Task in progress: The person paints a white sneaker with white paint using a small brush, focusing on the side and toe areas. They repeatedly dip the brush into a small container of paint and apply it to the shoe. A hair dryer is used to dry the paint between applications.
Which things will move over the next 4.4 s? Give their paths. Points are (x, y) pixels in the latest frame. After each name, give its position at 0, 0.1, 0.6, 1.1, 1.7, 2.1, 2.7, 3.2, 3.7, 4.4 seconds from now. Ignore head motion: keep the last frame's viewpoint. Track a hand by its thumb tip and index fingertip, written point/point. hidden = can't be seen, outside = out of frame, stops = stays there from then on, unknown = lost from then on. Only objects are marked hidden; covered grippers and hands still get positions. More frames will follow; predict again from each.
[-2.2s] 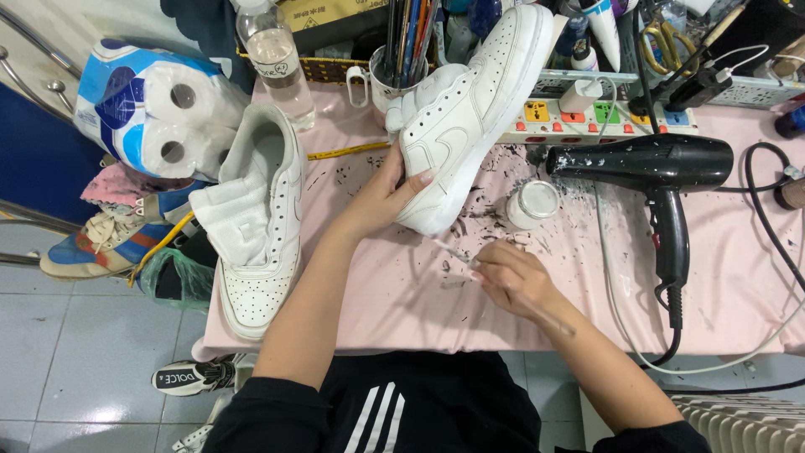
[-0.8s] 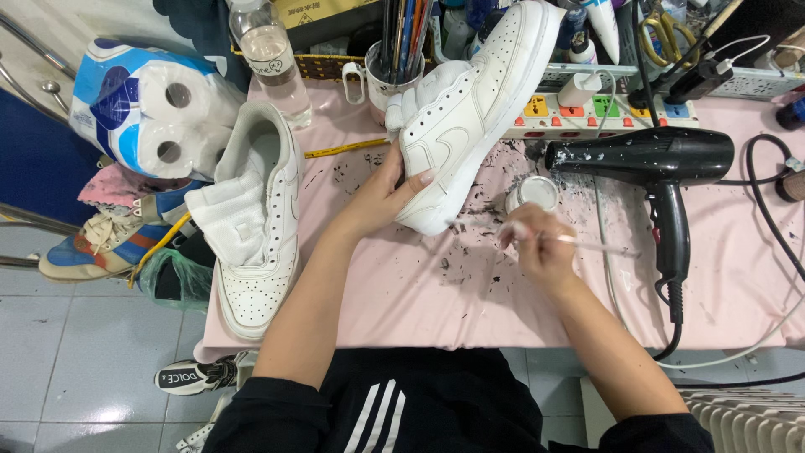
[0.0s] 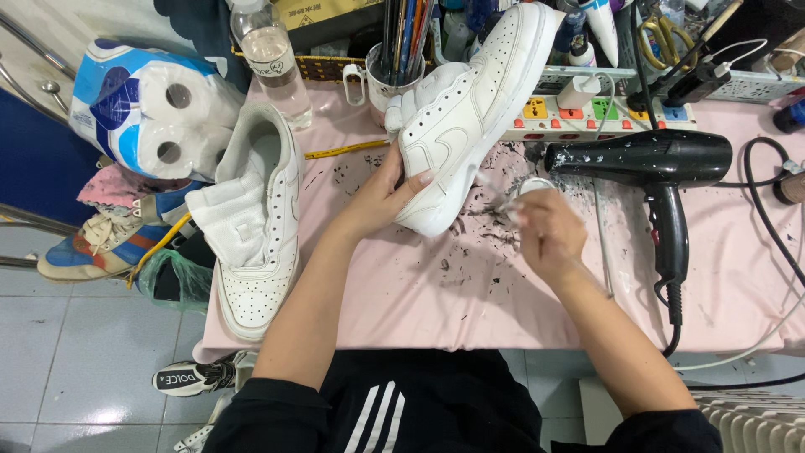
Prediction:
thin paintbrush: (548, 247) (534, 271) (631, 209) (651, 189) (597, 187) (604, 197) (640, 187) (635, 181) (681, 189) (682, 176)
left hand: (430, 176)/(413, 124) (431, 176)/(414, 123) (431, 177)/(413, 126) (432, 175)/(408, 122) (435, 177)/(416, 128) (435, 178)/(416, 128) (429, 177)/(417, 133) (432, 180)/(421, 137) (438, 184)/(425, 138) (442, 188)/(430, 144)
right hand: (529, 212)/(526, 220) (512, 226)/(504, 239) (607, 187)/(600, 191) (631, 171)/(624, 192) (568, 177)/(576, 185) (572, 181)/(579, 190) (616, 168)/(608, 185) (600, 165)/(598, 182) (675, 160)/(661, 187) (673, 144)/(663, 164)

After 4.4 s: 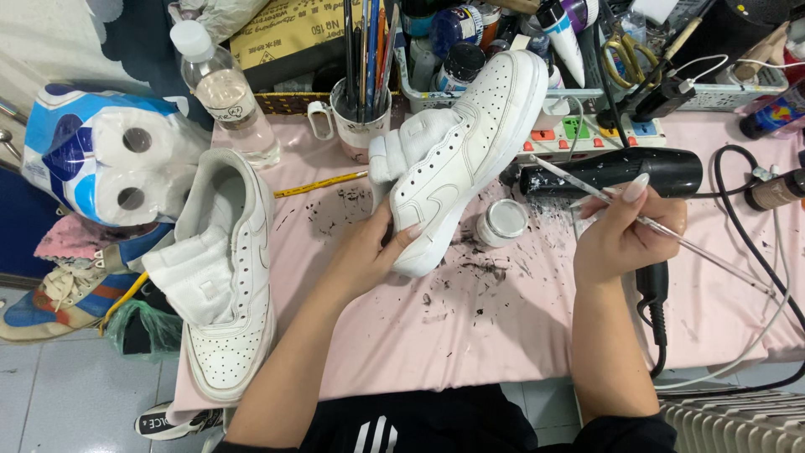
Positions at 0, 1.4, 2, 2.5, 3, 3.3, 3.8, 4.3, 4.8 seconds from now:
white sneaker: (459, 164) (454, 165) (442, 158) (439, 166) (427, 170) (421, 174) (415, 167) stops
thin paintbrush: (652, 224) (644, 234) (549, 225) (507, 202) (499, 203) (499, 203) hidden hidden hidden
black hair dryer: (628, 177) (628, 177) (628, 177) (628, 177) (627, 190) (670, 177) (582, 210) (549, 237) (531, 237)
small jar of white paint: (502, 223) (502, 223) (502, 223) (479, 227) (475, 236) stops
left hand: (415, 231)/(401, 185) (414, 227)/(400, 182) (408, 221)/(396, 178) (411, 223)/(399, 180) (406, 220)/(390, 177) (402, 220)/(385, 175) (396, 209)/(378, 168) stops
right hand: (641, 187)/(634, 203) (636, 204)/(622, 216) (538, 237)/(537, 217) (514, 224)/(502, 197) (620, 244)/(645, 233) (652, 252)/(676, 222) (614, 269)/(634, 239) (583, 277)/(608, 262) (583, 271)/(607, 254)

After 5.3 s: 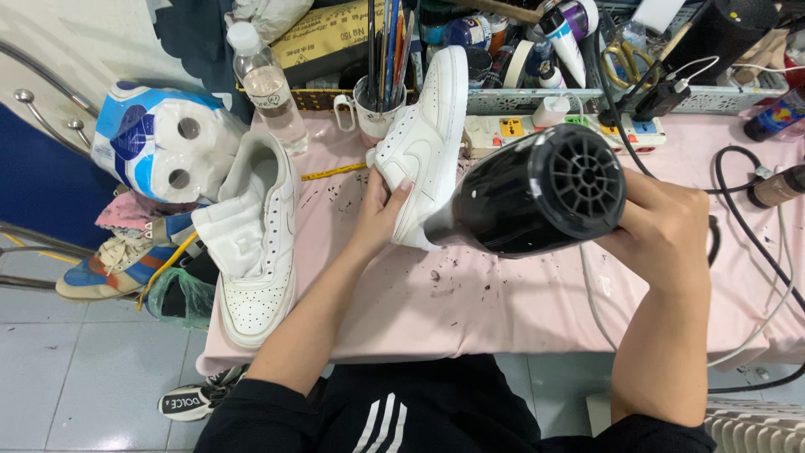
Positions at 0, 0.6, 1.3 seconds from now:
black hair dryer: (541, 193) (575, 160) (611, 132)
right hand: (576, 217)/(591, 198) (591, 203)/(609, 185) (616, 199)/(643, 182)

